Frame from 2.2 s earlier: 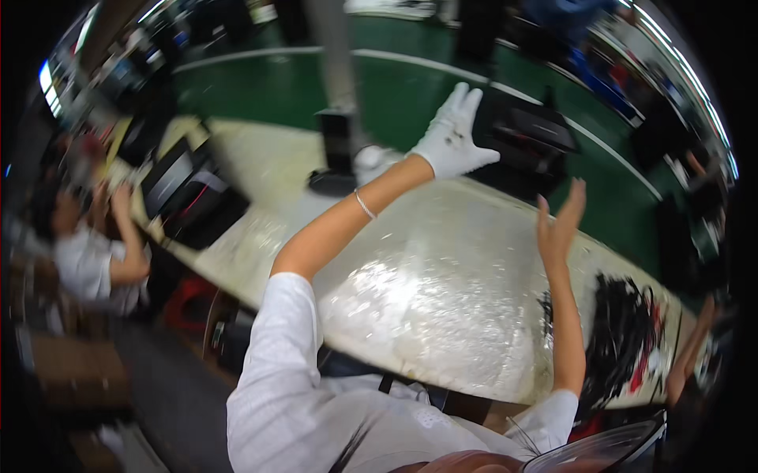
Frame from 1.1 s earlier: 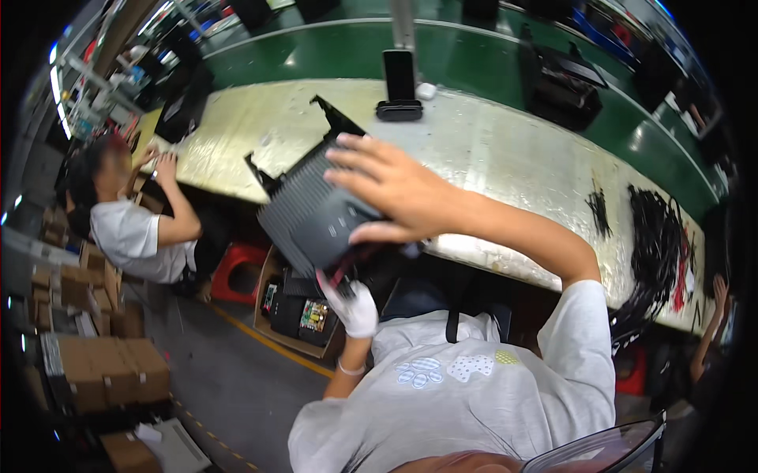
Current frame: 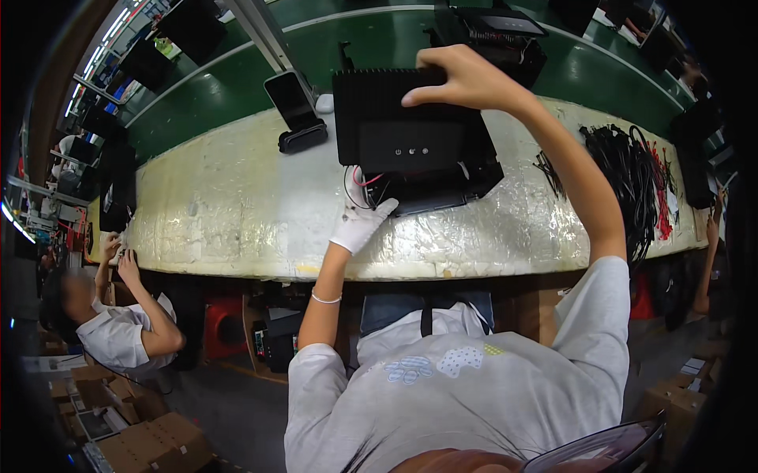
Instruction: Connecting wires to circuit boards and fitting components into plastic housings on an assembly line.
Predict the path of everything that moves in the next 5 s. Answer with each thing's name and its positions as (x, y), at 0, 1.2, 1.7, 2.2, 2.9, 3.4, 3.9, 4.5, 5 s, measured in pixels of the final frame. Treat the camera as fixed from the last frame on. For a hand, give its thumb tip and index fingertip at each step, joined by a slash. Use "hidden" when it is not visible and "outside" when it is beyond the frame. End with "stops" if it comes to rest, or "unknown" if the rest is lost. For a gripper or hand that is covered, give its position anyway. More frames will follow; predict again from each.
black ribbed cover with circuit board: (405, 121) (431, 242) (448, 250) (439, 255) stops
black power cord with white connector: hidden (627, 235) (597, 178) (455, 181) (453, 181) (460, 180) (462, 176) (461, 173) (445, 171)
black zip tie: hidden hidden hidden hidden hidden hidden hidden (542, 154) (530, 176)
left hand: (393, 199)/(356, 167) (430, 285)/(438, 250) (492, 275)/(490, 200) (337, 48)/(357, 44) (353, 23)/(386, 24) (354, 33)/(392, 26) (359, 55)/(392, 41) (451, 185)/(441, 164) (447, 206)/(449, 205)
right hand: (409, 102)/(443, 76) (631, 210)/(645, 206) (577, 216)/(587, 193) (491, 231)/(463, 243) (467, 220)/(467, 215) (469, 227)/(468, 223) (468, 232)/(470, 227) (543, 174)/(540, 166) (523, 177)/(521, 159)

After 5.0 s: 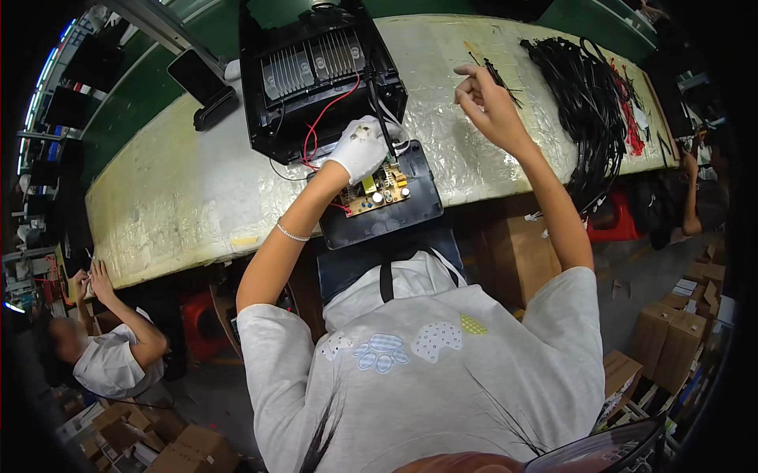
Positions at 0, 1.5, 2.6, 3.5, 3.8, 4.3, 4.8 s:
black power cord with white connector: (374, 104) (387, 104) (384, 102) (373, 94) (374, 83) (379, 92) (380, 93)
black zip tie: (471, 92) hidden (412, 131) (378, 130) (388, 126) (412, 131) (407, 133)
left hand: (382, 140)/(386, 140) (403, 138)/(403, 130) (387, 136)/(380, 135) (371, 143)/(370, 140) (387, 135)/(381, 132) (377, 154)/(401, 132) (374, 155)/(392, 135)
right hand: (463, 95)/(458, 76) (418, 254)/(417, 262) (430, 136)/(427, 129) (401, 148)/(393, 138) (403, 144)/(396, 132) (420, 138)/(418, 131) (418, 136)/(417, 129)

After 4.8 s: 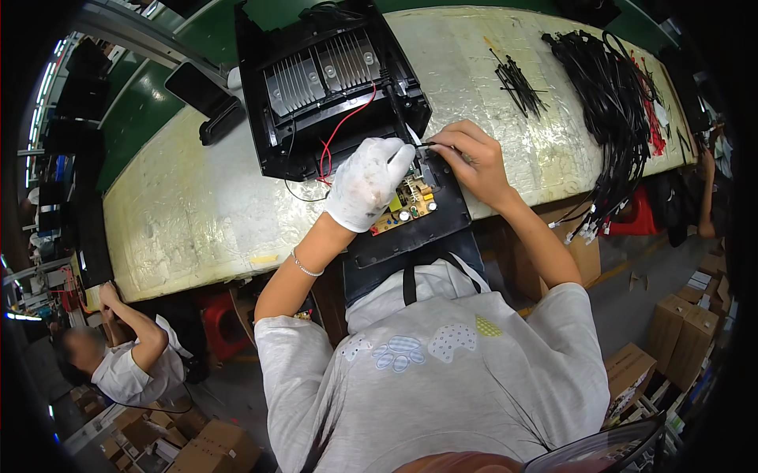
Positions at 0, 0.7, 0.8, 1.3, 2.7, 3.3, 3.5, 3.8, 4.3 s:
black ribbed cover with circuit board: (405, 210) (405, 210) (405, 210) (405, 210) (410, 220) (419, 204) (423, 199) (426, 200) (428, 202)
black power cord with white connector: (396, 109) (391, 103) (394, 103) (395, 97) hidden (385, 76) stops
black zip tie: (426, 144) (430, 147) (436, 149) (446, 136) hidden hidden hidden hidden hidden
left hand: (392, 170)/(410, 150) (418, 160)/(427, 141) (424, 159)/(434, 143) (435, 140)/(393, 122) (398, 261)/(380, 253) (382, 217)/(361, 197) (382, 207)/(359, 191) (384, 201)/(360, 185) (385, 198)/(363, 182)
right hand: (438, 146)/(436, 139) (441, 150)/(440, 144) (442, 154)/(441, 149) (460, 136)/(460, 133) (357, 169)/(354, 157) (384, 167)/(369, 154) (379, 161)/(352, 152) (391, 172)/(369, 170) (400, 183)/(381, 179)

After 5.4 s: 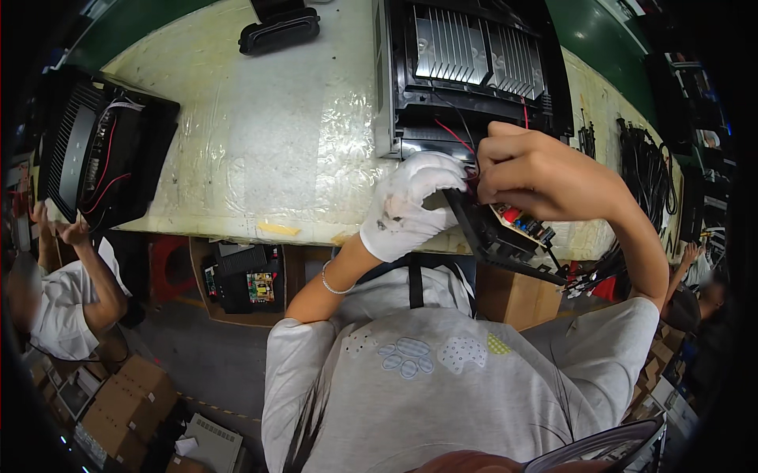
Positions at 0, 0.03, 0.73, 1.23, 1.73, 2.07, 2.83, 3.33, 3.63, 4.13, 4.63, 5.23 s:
black plastic housing with heat sinks: (474, 69) (474, 69) (474, 69) (474, 69) (474, 69) (447, 69) outside outside stops
black ribbed cover with circuit board: (502, 231) (502, 230) (502, 226) (488, 212) (428, 29) (423, 35) outside outside stops
black plastic housing with heat sinks: (124, 154) (124, 154) (124, 154) (124, 154) (124, 154) (124, 154) (124, 154) (124, 154) (134, 123) (133, 155) (328, 203) (484, 80)
black ribbed cover with circuit board: (73, 148) (73, 148) (73, 148) (73, 148) (73, 148) (73, 148) (73, 148) (73, 148) (97, 120) (100, 140) (344, 260) (487, 30)
left hand: (460, 209)/(459, 185) (460, 209)/(460, 185) (458, 208)/(454, 184) (459, 218)/(460, 193) (427, 9)/outside (443, 89)/outside outside unknown
right hand: (503, 204)/(498, 199) (504, 198)/(499, 193) (509, 205)/(490, 191) (519, 251)/(554, 207) outside/(541, 1) (550, 87)/(545, 62) (560, 28)/(585, 19) (212, 94)/(186, 44) (186, 89)/(184, 76) (192, 111)/(198, 98) (457, 255)/(456, 230) (552, 139)/(559, 89)

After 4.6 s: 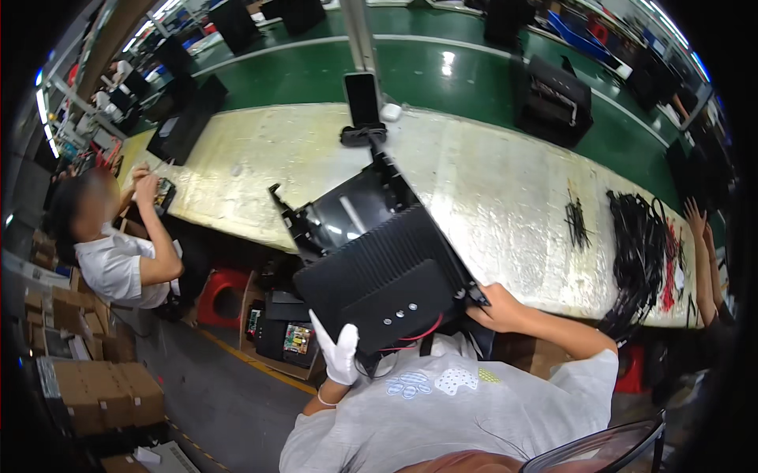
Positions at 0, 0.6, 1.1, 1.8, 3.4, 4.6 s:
black plastic housing with heat sinks: (377, 248) (478, 172) (494, 169) stops
black ribbed cover with circuit board: (379, 284) (477, 139) (507, 202) (471, 273) stops
black power cord with white connector: hidden hidden hidden (630, 289) (522, 218) (543, 200)
left hand: (349, 324)/(315, 297) (439, 144)/(429, 119) (450, 213)/(452, 196) (421, 305)/(428, 276) unknown
right hand: (466, 309)/(466, 289) (531, 209)/(537, 174) (557, 231)/(565, 209) (636, 266)/(647, 264) (496, 290)/(497, 286) (503, 259)/(504, 255)

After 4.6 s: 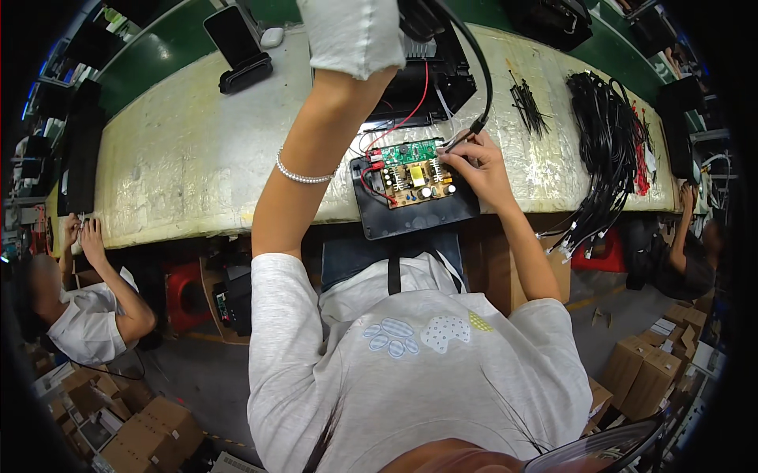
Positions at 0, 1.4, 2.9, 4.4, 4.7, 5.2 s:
black power cord with white connector: (483, 83) (437, 88) (435, 72) (449, 76) (437, 67) (450, 66)
black zip tie: hidden (472, 122) (429, 117) (467, 127) (497, 131) (461, 121)
left hand: outside (436, 141)/(443, 134) (421, 130)/(411, 126) (454, 139)/(471, 127) (430, 122)/(437, 114) (448, 123)/(451, 119)
right hand: (448, 161)/(448, 155) (483, 120)/(482, 118) (448, 138)/(446, 128) (467, 137)/(467, 134) (501, 121)/(502, 119) (462, 121)/(473, 141)

